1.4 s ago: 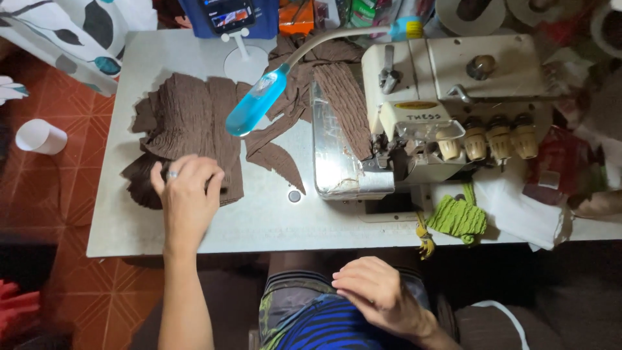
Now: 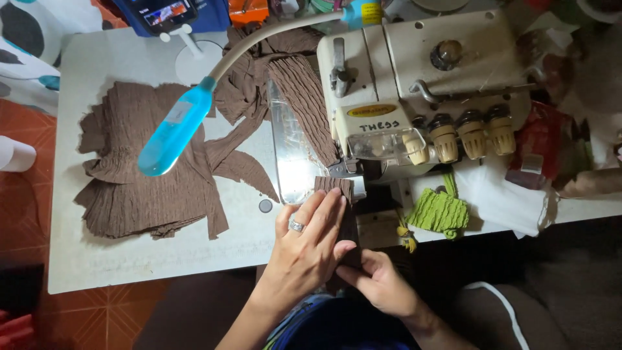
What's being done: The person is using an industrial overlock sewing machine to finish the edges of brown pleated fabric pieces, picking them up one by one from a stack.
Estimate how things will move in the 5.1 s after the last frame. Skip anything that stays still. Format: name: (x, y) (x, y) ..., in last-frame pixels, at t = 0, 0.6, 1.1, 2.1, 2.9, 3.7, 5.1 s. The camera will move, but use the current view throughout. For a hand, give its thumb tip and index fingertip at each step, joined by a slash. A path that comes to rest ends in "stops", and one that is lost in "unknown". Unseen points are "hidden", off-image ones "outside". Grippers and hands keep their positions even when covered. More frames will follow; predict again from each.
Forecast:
brown pleated fabric strip: (342, 228) (350, 213) (350, 214) (325, 151) (304, 97) stops
left hand: (355, 242)/(342, 199) (352, 226)/(344, 182) (345, 222)/(340, 188) (323, 109)/(320, 70) (255, 62)/(252, 54) (210, 233)/(205, 229) (209, 227)/(201, 201)
right hand: (339, 271)/(336, 269) (350, 261)/(342, 240) (348, 275)/(349, 252) (346, 219)/(346, 196) (358, 278)/(343, 247) (449, 284)/(435, 260) outside

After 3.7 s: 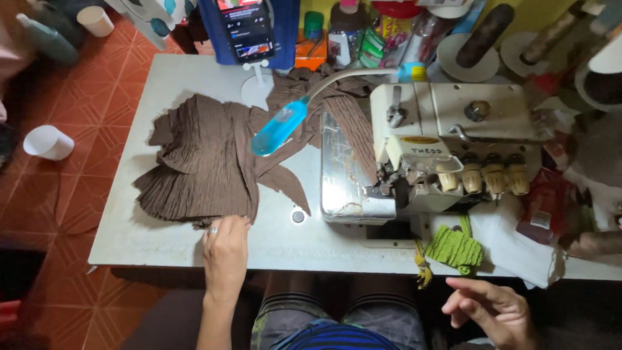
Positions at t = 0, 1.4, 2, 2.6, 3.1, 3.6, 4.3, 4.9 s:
brown pleated fabric strip: hidden (255, 182) (294, 206) (365, 258) (377, 239) (383, 239) (375, 207) (364, 148)
left hand: (249, 229)/(246, 225) (245, 226)/(243, 202) (304, 253)/(313, 238) (379, 343)/(371, 349) (380, 253)/(377, 216) (381, 233)/(384, 204) (378, 179)/(359, 146) (363, 118)/(349, 94)
right hand: (462, 305)/(450, 282) outside (419, 308)/(386, 281) (370, 233)/(359, 198) (372, 266)/(369, 239) (378, 287)/(399, 247) (376, 268)/(382, 244) (385, 221)/(382, 204)

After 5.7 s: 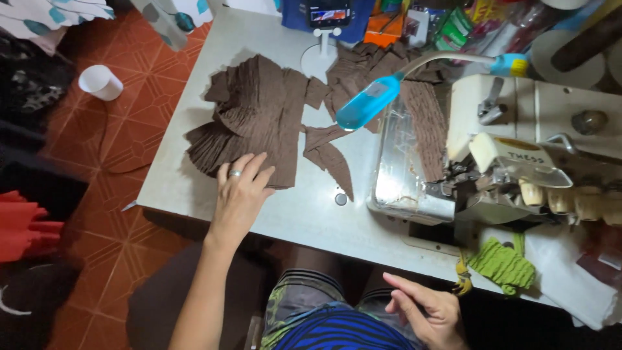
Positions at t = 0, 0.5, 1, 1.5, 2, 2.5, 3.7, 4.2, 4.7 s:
brown pleated fabric strip: hidden hidden (304, 126) (386, 245) (442, 219) (445, 231) (440, 169) (431, 135) (437, 117)
left hand: (270, 192)/(271, 169) (267, 175)/(270, 178) (279, 154)/(279, 157) (378, 306)/(385, 308) (438, 261)/(444, 213) (448, 252)/(451, 206) (439, 139)/(446, 104) (414, 84)/(398, 92) (273, 147)/(256, 142)
right hand: (395, 296)/(386, 276) (386, 301)/(375, 284) (374, 263)/(357, 244) (361, 194)/(343, 177) (403, 258)/(407, 225) (415, 267)/(417, 255) (424, 237)/(434, 214) (430, 219)/(438, 192) (404, 273)/(398, 253)

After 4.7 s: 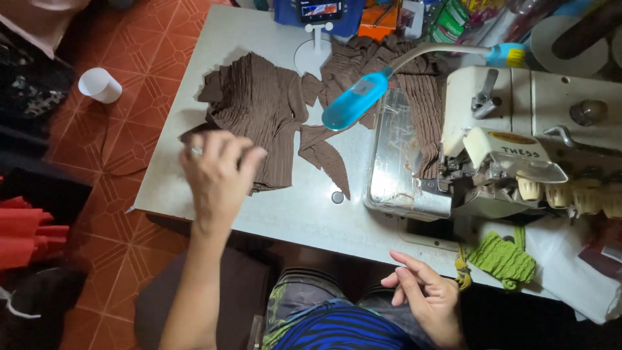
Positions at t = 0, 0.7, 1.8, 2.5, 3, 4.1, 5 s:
brown pleated fabric strip: hidden (351, 188) (434, 225) (438, 224) (436, 199) (419, 111) (419, 111)
left hand: (265, 149)/(247, 144) (351, 183)/(342, 190) (427, 238)/(434, 211) (433, 223)/(439, 181) (440, 175)/(436, 124) (305, 108)/(298, 98) (261, 175)/(245, 175)
right hand: (399, 272)/(393, 252) (381, 261)/(370, 226) (402, 263)/(398, 249) (413, 270)/(432, 241) (417, 262)/(428, 236) (420, 241)/(421, 212) (383, 268)/(370, 256)

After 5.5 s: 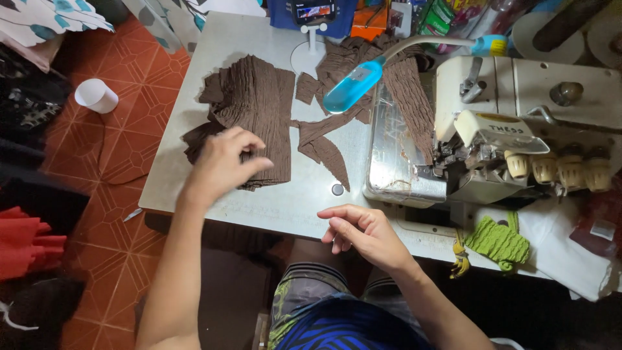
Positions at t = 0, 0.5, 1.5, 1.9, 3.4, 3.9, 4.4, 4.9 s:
brown pleated fabric strip: hidden hidden (433, 203) (439, 208) (431, 196) (425, 160) (415, 126) (414, 103)
left hand: (267, 162)/(263, 155) (271, 146)/(262, 155) (419, 228)/(426, 197) (429, 223)/(431, 191) (427, 194)/(428, 137) (421, 135)/(414, 91) (406, 81)/(389, 79) (349, 65)/(343, 44)
right hand: (333, 221)/(320, 216) (326, 187)/(310, 183) (410, 220)/(412, 201) (411, 235)/(414, 225) (407, 259)/(401, 249) (412, 227)/(425, 200) (409, 200)/(415, 172) (397, 251)/(398, 218)

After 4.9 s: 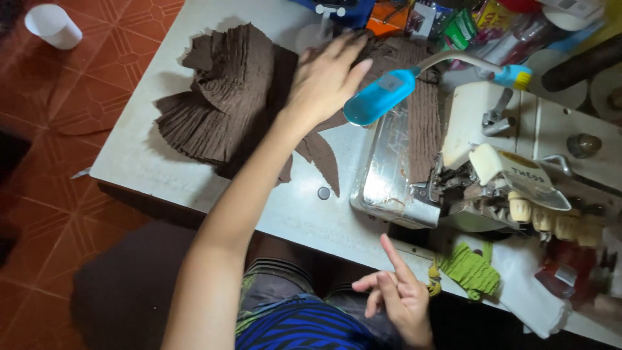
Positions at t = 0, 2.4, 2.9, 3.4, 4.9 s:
left hand: (367, 62)/(364, 37) (289, 168)/(290, 163) (334, 165)/(340, 157) (317, 147)/(327, 134) (405, 244)/(398, 243)

